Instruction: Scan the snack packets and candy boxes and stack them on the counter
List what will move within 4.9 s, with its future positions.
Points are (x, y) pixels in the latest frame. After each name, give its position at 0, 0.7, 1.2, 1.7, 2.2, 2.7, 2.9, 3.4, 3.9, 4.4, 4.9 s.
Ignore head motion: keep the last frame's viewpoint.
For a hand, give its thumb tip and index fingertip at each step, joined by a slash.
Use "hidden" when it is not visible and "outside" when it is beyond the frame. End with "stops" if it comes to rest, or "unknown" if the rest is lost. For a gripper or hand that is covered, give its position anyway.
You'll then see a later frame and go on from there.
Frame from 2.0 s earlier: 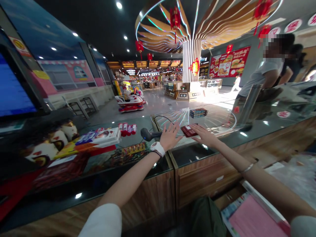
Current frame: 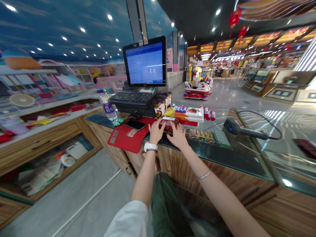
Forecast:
dark red snack packet: (168, 123) (179, 113) (200, 112) (220, 107) (230, 110) (231, 114) (229, 113) (229, 112) (221, 109) (219, 108) (218, 107)
black handheld barcode scanner: (240, 130) (240, 130) (240, 130) (240, 130) (240, 130) (240, 130) (240, 130) (240, 130) (240, 130) (236, 125) (247, 117)
left hand: (164, 123)/(163, 119) (176, 121)/(171, 111) (197, 119)/(192, 105) (216, 116)/(219, 100) (224, 117)/(231, 105) (223, 119)/(233, 110) (222, 118)/(231, 109) (221, 120)/(228, 108) (216, 116)/(221, 106) (214, 116)/(219, 106) (214, 115)/(218, 105)
right hand: (168, 135)/(170, 122) (182, 125)/(181, 114) (208, 114)/(217, 101) (227, 110)/(233, 98) (248, 103)/(244, 102) (247, 103)/(243, 107) (244, 105)/(240, 106) (237, 109)/(234, 110) (238, 130)/(241, 109) (236, 134)/(233, 119) (249, 125)/(242, 116)

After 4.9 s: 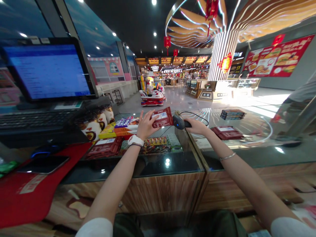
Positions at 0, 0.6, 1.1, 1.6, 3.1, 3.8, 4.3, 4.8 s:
dark red snack packet: (162, 118) (160, 118) (160, 118) (161, 118) (171, 118) (214, 124) (222, 124) (223, 125)
black handheld barcode scanner: (182, 123) (180, 119) (180, 120) (180, 117) (178, 129) stops
left hand: (159, 126)/(160, 117) (158, 127)/(158, 117) (158, 127)/(158, 118) (158, 127)/(158, 117) (171, 128)/(169, 117) (222, 134)/(217, 123) (232, 131)/(226, 122) (233, 131)/(228, 124)
right hand: (187, 129)/(181, 122) (184, 126)/(183, 119) (184, 126)/(183, 121) (183, 125)/(181, 114) (185, 129)/(182, 113) (224, 135)/(217, 124) (234, 131)/(228, 123) (234, 131)/(227, 124)

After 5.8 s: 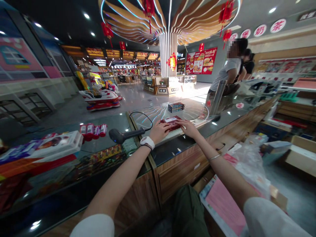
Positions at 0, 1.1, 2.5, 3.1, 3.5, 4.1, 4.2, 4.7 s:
dark red snack packet: (7, 190) (7, 190) (7, 190) outside outside (46, 178) (66, 167) (104, 141)
left hand: (169, 130)/(172, 127) (145, 136)/(147, 126) outside outside outside (29, 198)/(28, 187) (49, 186)/(48, 176) (103, 154)/(88, 135)
right hand: (181, 126)/(174, 122) (155, 137)/(149, 124) outside outside outside (55, 186)/(45, 185) (70, 176)/(63, 175) (112, 145)/(106, 145)

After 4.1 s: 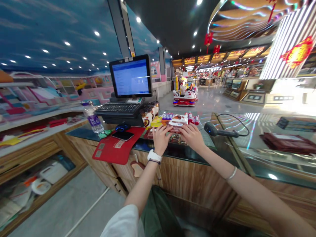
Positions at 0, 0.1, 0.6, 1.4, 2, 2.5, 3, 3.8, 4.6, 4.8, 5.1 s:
dark red snack packet: (174, 128) (182, 127) (203, 121) (208, 117) (211, 118) (210, 118) (206, 114) (205, 114) (201, 111) (200, 112) (200, 113)
black handheld barcode scanner: (217, 131) (217, 131) (217, 131) (217, 131) (217, 131) (217, 131) (217, 131) (215, 128) (227, 114) (223, 117) (221, 117)
left hand: (172, 132)/(172, 127) (178, 131)/(179, 127) (203, 129)/(199, 113) (207, 125)/(206, 114) (207, 126)/(209, 117) (205, 125)/(209, 116) (200, 121)/(203, 114) (200, 121)/(202, 114) (198, 119)/(198, 111) (197, 120)/(198, 113) (197, 121)/(199, 114)
right hand: (181, 133)/(178, 130) (187, 132)/(184, 130) (210, 127)/(205, 124) (214, 125)/(212, 118) (216, 126)/(215, 117) (215, 126)/(214, 119) (221, 124)/(222, 111) (222, 134)/(215, 126) (228, 122)/(226, 115) (225, 123)/(224, 117) (224, 124)/(224, 118)

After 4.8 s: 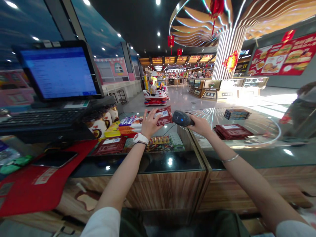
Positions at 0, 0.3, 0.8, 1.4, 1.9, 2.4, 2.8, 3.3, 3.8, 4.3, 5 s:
dark red snack packet: (163, 116) (163, 117) (163, 117) (161, 115) (163, 115) (174, 116) (204, 118) (225, 120) (226, 123) (228, 126) (227, 123)
black handheld barcode scanner: (184, 119) (183, 119) (183, 119) (182, 127) (179, 132) (182, 130) stops
left hand: (162, 124)/(162, 116) (161, 125)/(162, 117) (161, 125)/(162, 117) (160, 123)/(159, 115) (161, 124)/(161, 116) (175, 125)/(174, 115) (208, 129)/(209, 118) (235, 128)/(230, 118) (237, 127)/(231, 120) (234, 135)/(236, 126) (231, 131)/(237, 130)
right hand: (187, 125)/(186, 118) (186, 125)/(186, 119) (186, 125)/(186, 119) (187, 132)/(180, 124) (184, 137)/(177, 129) (192, 126)/(189, 113) (216, 129)/(211, 120) (240, 129)/(233, 120) (240, 129)/(234, 122) (246, 130)/(237, 124) (248, 133)/(238, 126)

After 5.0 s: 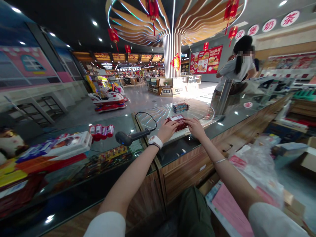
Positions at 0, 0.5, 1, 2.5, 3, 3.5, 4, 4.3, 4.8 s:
dark red snack packet: (15, 196) (15, 196) (15, 196) (15, 196) (13, 217) (18, 209) (82, 158) (102, 139) (108, 134)
left hand: (176, 128)/(181, 125) (173, 129)/(175, 123) (139, 139)/(141, 129) (12, 228)/outside (3, 230)/(1, 217) (7, 224)/(15, 210) (80, 172)/(70, 156) (106, 152)/(95, 133) (110, 146)/(103, 132)
right hand: (188, 125)/(182, 121) (183, 127)/(178, 120) (151, 140)/(145, 126) (22, 234)/(22, 205) (23, 234)/(28, 206) (32, 205)/(29, 206) (91, 159)/(85, 163) (110, 142)/(106, 144) (119, 139)/(111, 136)

